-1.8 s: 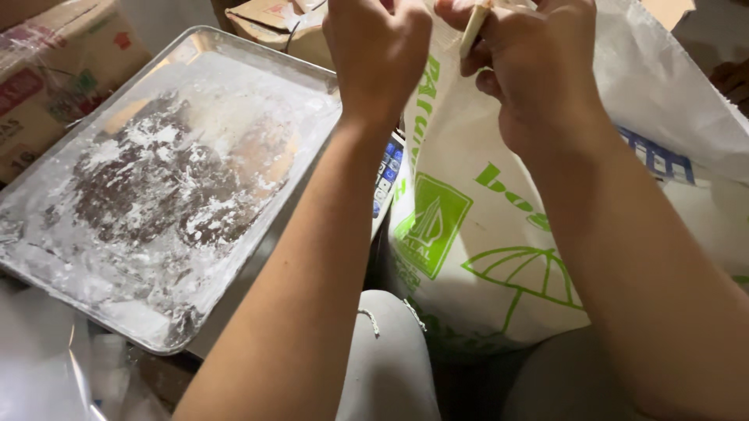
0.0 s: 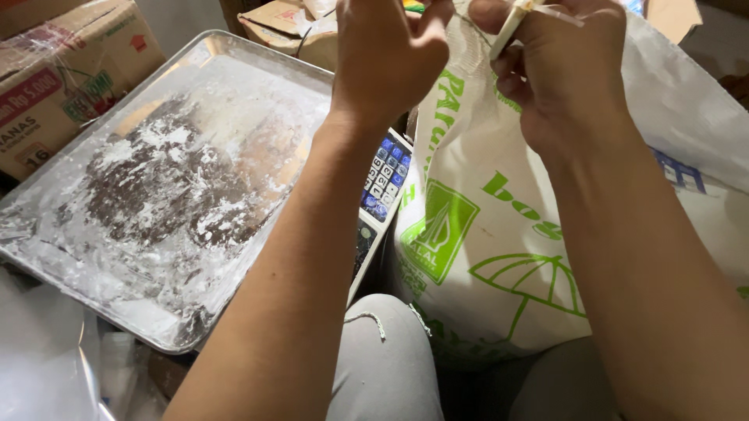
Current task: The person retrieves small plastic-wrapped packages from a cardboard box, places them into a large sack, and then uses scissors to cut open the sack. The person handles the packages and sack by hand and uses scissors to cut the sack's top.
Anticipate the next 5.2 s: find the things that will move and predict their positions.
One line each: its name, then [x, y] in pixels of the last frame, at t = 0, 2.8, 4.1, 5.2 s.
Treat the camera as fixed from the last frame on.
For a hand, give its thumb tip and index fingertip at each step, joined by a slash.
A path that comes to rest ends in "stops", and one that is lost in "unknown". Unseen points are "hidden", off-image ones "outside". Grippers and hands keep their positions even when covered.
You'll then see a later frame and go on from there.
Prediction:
cream-handled scissors: [511, 23] [538, 50] [506, 22] [615, 35]
large white and green flour sack: [503, 199] hidden [496, 210] [522, 215]
right hand: [483, 15]/[506, 18] [530, 81]/[557, 63] [467, 44]/[480, 34] [553, 99]/[553, 92]

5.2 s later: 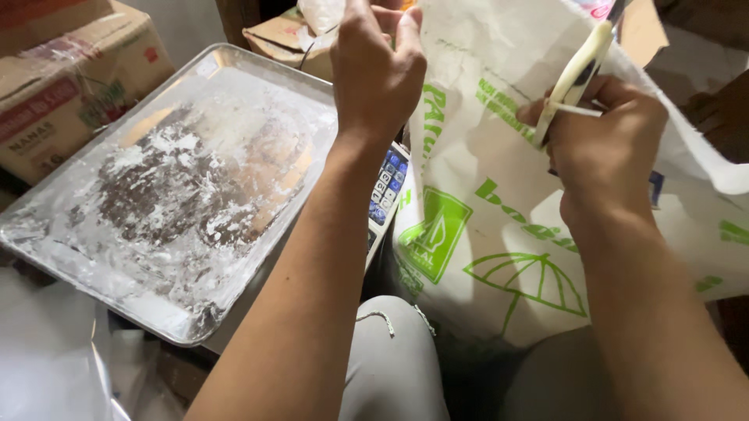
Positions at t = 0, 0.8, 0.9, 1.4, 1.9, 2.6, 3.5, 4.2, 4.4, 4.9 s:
cream-handled scissors: [591, 53] outside outside outside outside outside outside outside outside outside
large white and green flour sack: [515, 210] [575, 246] [575, 246] [717, 323] hidden hidden hidden [692, 310] [640, 277] [627, 279]
thin white stitching thread: hidden hidden hidden [672, 213] [638, 257] [649, 282] hidden hidden hidden hidden
left hand: [411, 9]/[397, 9] [540, 117]/[508, 83] [545, 134]/[514, 100] [594, 130]/[572, 166] [591, 174]/[581, 177] [613, 244]/[603, 232] [708, 351]/[726, 345] [734, 248]/[728, 255] [745, 221]/[732, 235] outside
right hand: [540, 108]/[540, 101] [645, 172]/[656, 156] [662, 185]/[672, 171] outside outside [723, 319]/[719, 321] [740, 284]/[733, 264] outside outside outside

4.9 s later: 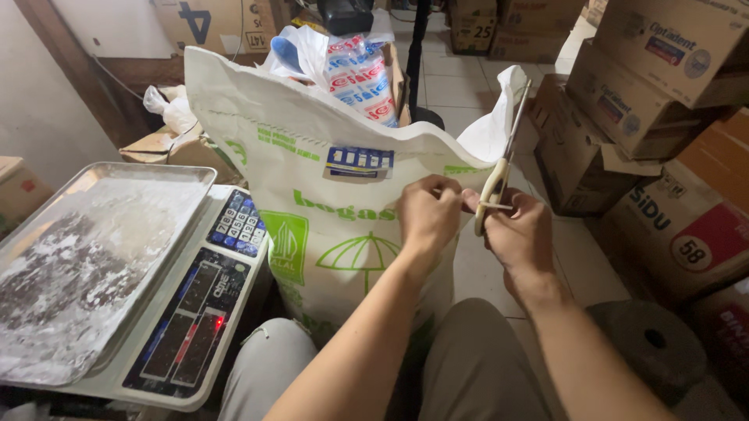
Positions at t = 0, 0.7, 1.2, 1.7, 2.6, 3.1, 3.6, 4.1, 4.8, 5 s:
cream-handled scissors: [503, 163] [527, 158] [569, 151] [576, 136] [590, 123] [577, 136] [551, 107] [561, 98] [597, 87] [605, 86]
thin white stitching thread: hidden [488, 216] [506, 187] [514, 190] [521, 150] [508, 151] [498, 151] [499, 153] [513, 173] [520, 168]
left hand: [450, 190]/[457, 186] [488, 232]/[485, 232] [487, 192]/[495, 199] [475, 154]/[483, 168] [439, 107]/[452, 114] [501, 132]/[502, 139] [501, 157]/[498, 165] [493, 155]/[493, 176] [518, 115]/[526, 125] [527, 115]/[534, 124]
right hand: [467, 194]/[479, 212] [486, 190]/[494, 189] [517, 194]/[529, 187] [526, 182]/[535, 177] [527, 178]/[542, 168] [520, 179]/[526, 183] [506, 132]/[508, 145] [502, 137]/[519, 141] [535, 129]/[544, 127] [543, 129]/[551, 128]

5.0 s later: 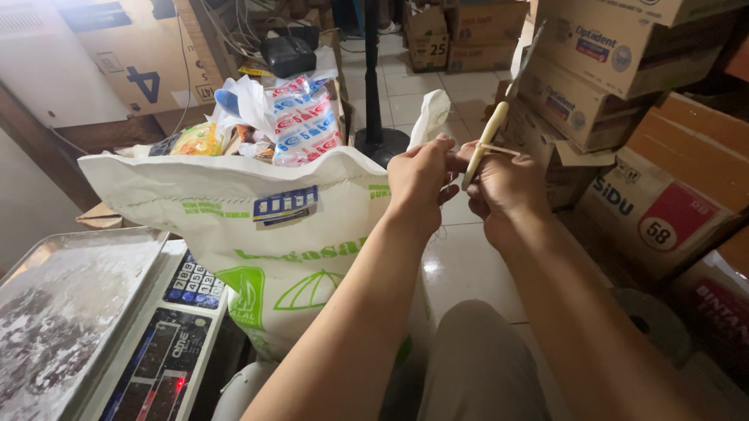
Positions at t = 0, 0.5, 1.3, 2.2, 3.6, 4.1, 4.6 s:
cream-handled scissors: [502, 106] [514, 106] [516, 133] [325, 255] outside outside outside
thin white stitching thread: [447, 189] [453, 130] [433, 236] hidden hidden hidden hidden
left hand: [445, 139]/[455, 145] [457, 132]/[463, 139] [433, 158]/[441, 162] [268, 265]/[275, 264] outside outside outside
right hand: [457, 152]/[465, 150] [473, 153]/[471, 152] [468, 177]/[469, 177] [304, 311]/[309, 305] outside outside outside

